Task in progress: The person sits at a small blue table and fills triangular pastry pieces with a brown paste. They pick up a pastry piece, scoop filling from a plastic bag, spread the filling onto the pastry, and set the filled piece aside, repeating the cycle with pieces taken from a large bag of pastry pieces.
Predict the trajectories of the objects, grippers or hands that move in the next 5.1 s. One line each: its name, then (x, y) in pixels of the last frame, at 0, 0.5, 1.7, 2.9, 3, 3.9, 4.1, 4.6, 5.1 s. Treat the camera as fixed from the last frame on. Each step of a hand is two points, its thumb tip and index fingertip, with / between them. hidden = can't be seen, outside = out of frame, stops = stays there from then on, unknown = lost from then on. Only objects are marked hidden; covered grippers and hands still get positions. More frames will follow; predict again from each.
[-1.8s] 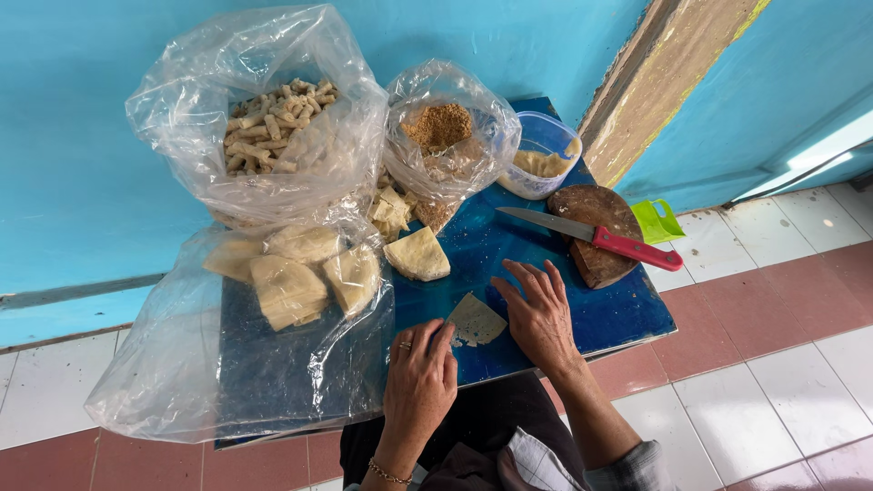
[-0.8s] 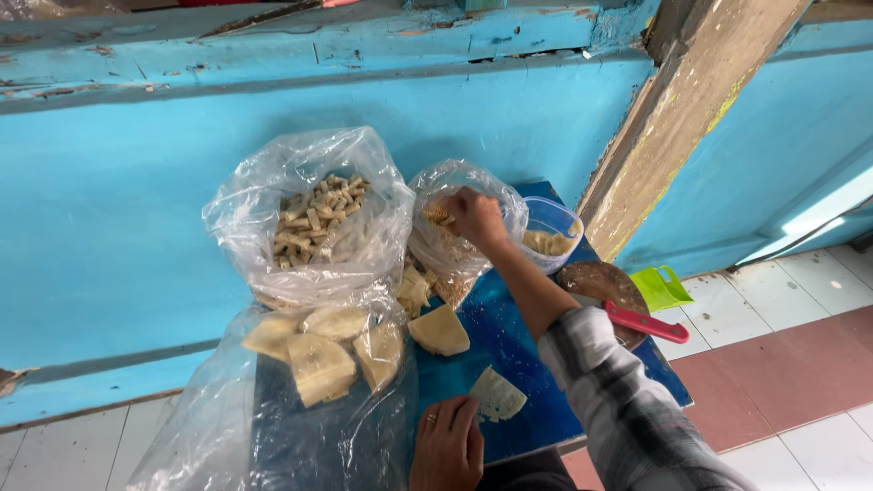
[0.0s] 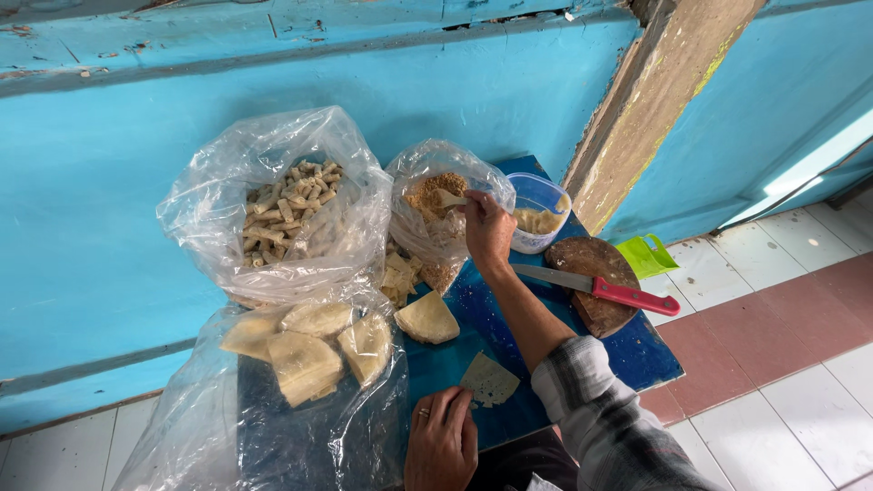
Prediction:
small pale plastic spoon: (453, 199) (452, 209) (503, 373) (424, 201) stops
left hand: (466, 414)/(467, 393) (462, 422)/(463, 396) (483, 385)/(465, 349) (454, 385)/(441, 372) (453, 384)/(442, 379) (467, 389)/(460, 373) stops
right hand: (473, 201)/(468, 195) (488, 211)/(481, 205) (543, 378)/(533, 371) (449, 225)/(432, 201) (473, 293)/(472, 286) (504, 380)/(503, 356) (502, 381)/(508, 371) (490, 382)/(499, 369) (494, 390)/(505, 374)

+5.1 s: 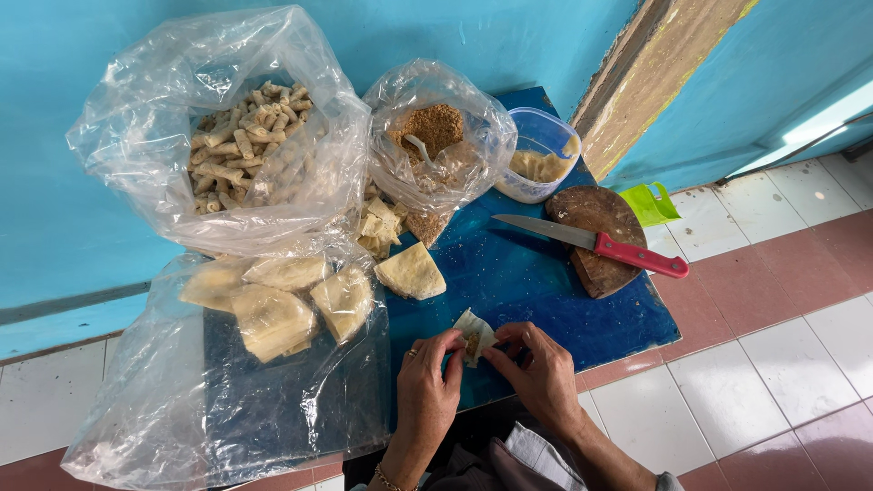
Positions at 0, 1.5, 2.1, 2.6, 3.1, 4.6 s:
thin triangular pastry wrapper: (473, 337) (464, 326) stops
left hand: (461, 354)/(458, 332) (459, 336)/(458, 318) stops
right hand: (488, 353)/(501, 337) (469, 344)/(471, 337) (471, 345)/(469, 337) (472, 355)/(472, 335) (467, 333)/(478, 322) (469, 335)/(469, 329)

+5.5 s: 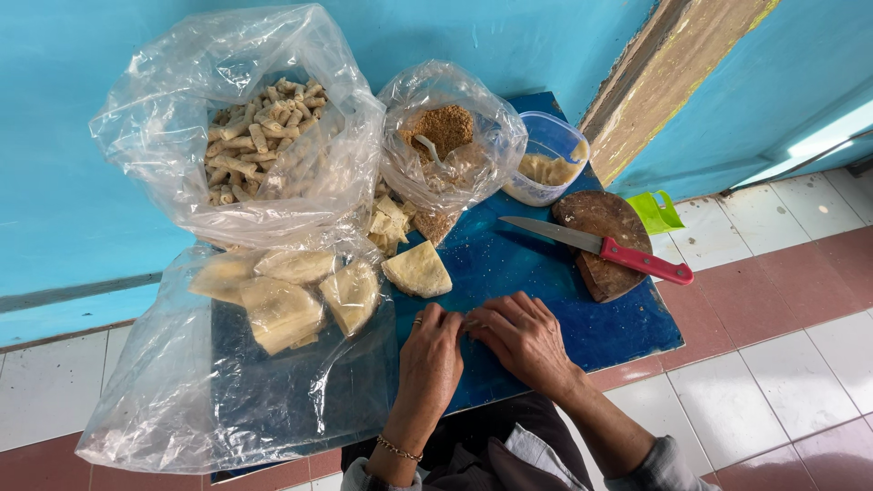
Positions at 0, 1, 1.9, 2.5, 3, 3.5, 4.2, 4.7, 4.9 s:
thin triangular pastry wrapper: (465, 322) (457, 315) (313, 128) hidden hidden hidden hidden hidden hidden
thin triangular pastry wrapper: hidden hidden hidden hidden (420, 246) (455, 351) (397, 342) (406, 341) (390, 341)
left hand: (457, 334)/(458, 321) (456, 318)/(451, 312) (425, 360)/(424, 348) (409, 321)/(407, 312) (428, 315)/(417, 282) (448, 343)/(451, 326) (394, 337)/(398, 325) (398, 343)/(402, 332) (384, 340)/(390, 329)
right hand: (475, 334)/(474, 320) (474, 318)/(463, 303) (330, 149)/(323, 121) (426, 281)/(427, 273) (435, 232)/(432, 236) (488, 338)/(473, 312) (462, 429)/(489, 335) (464, 344)/(436, 319) (449, 420)/(432, 362)

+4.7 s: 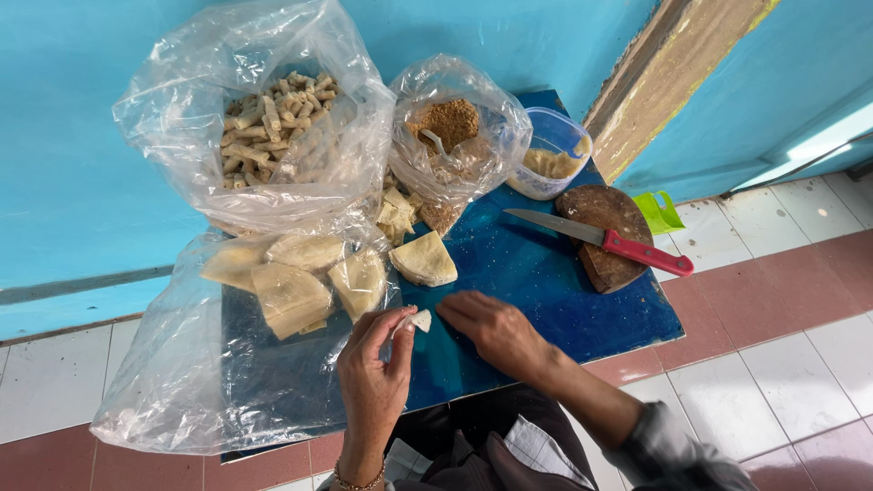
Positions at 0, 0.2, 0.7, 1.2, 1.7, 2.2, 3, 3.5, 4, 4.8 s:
thin triangular pastry wrapper: (416, 321) (401, 320) (437, 316) (487, 314) (484, 311) (492, 326) stops
left hand: (408, 323)/(412, 313) (395, 319)/(401, 309) (431, 312)/(438, 302) (483, 336)/(487, 317) (463, 323)/(460, 305) (478, 351)/(475, 332) stops
right hand: (472, 328)/(444, 303) (457, 400)/(441, 344) (478, 340)/(471, 277) (530, 308)/(514, 293) (508, 330)/(505, 318) (543, 287)/(529, 282) (515, 195)/(516, 164) (520, 325)/(483, 306) (518, 309)/(480, 296) (552, 282)/(511, 270)

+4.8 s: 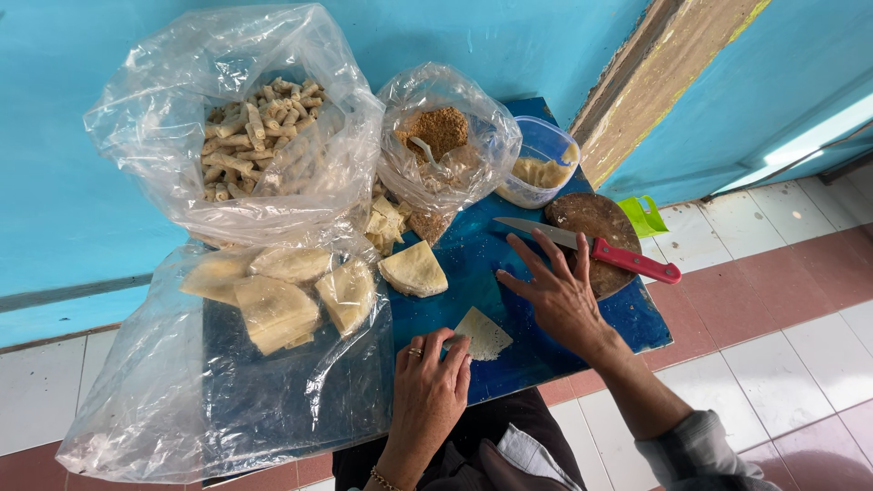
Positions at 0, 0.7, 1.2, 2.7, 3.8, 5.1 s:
small pale plastic spoon: (424, 147) (424, 147) (424, 147) hidden (490, 280) (484, 192)
left hand: (467, 361)/(463, 342) (460, 361)/(459, 343) (461, 363)/(460, 342) (467, 359)/(467, 341) (457, 351)/(456, 333) (455, 347)/(448, 332)
right hand: (540, 290)/(499, 278) (553, 323)/(504, 311) (539, 310)/(502, 293) (439, 133)/(439, 132) (514, 275)/(507, 274) (510, 207)/(506, 195)

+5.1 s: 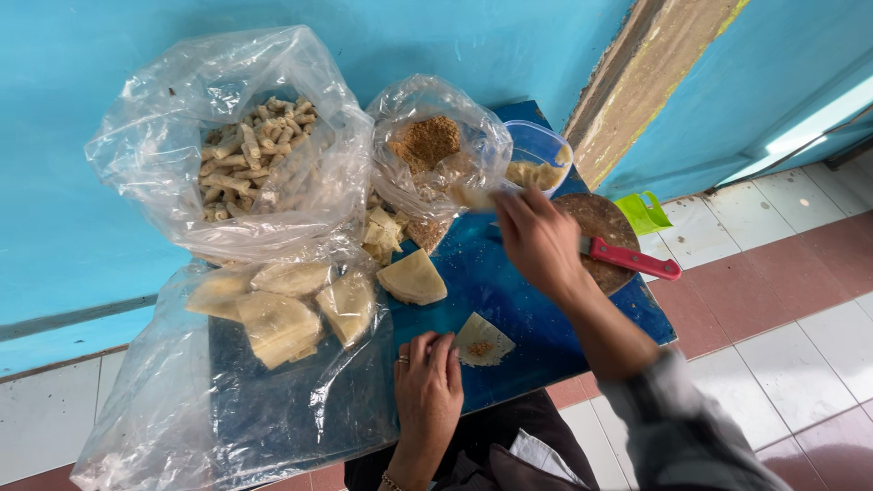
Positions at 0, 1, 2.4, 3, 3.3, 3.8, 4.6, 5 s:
small pale plastic spoon: (477, 198) (448, 164) (506, 324) (427, 158) (413, 160) stops
right hand: (503, 211)/(499, 200) (472, 164)/(466, 161) (527, 325)/(519, 314) (442, 188)/(454, 165) (508, 339)/(514, 330) (494, 350)/(503, 337) (480, 357)/(474, 341) (477, 341)/(480, 331)

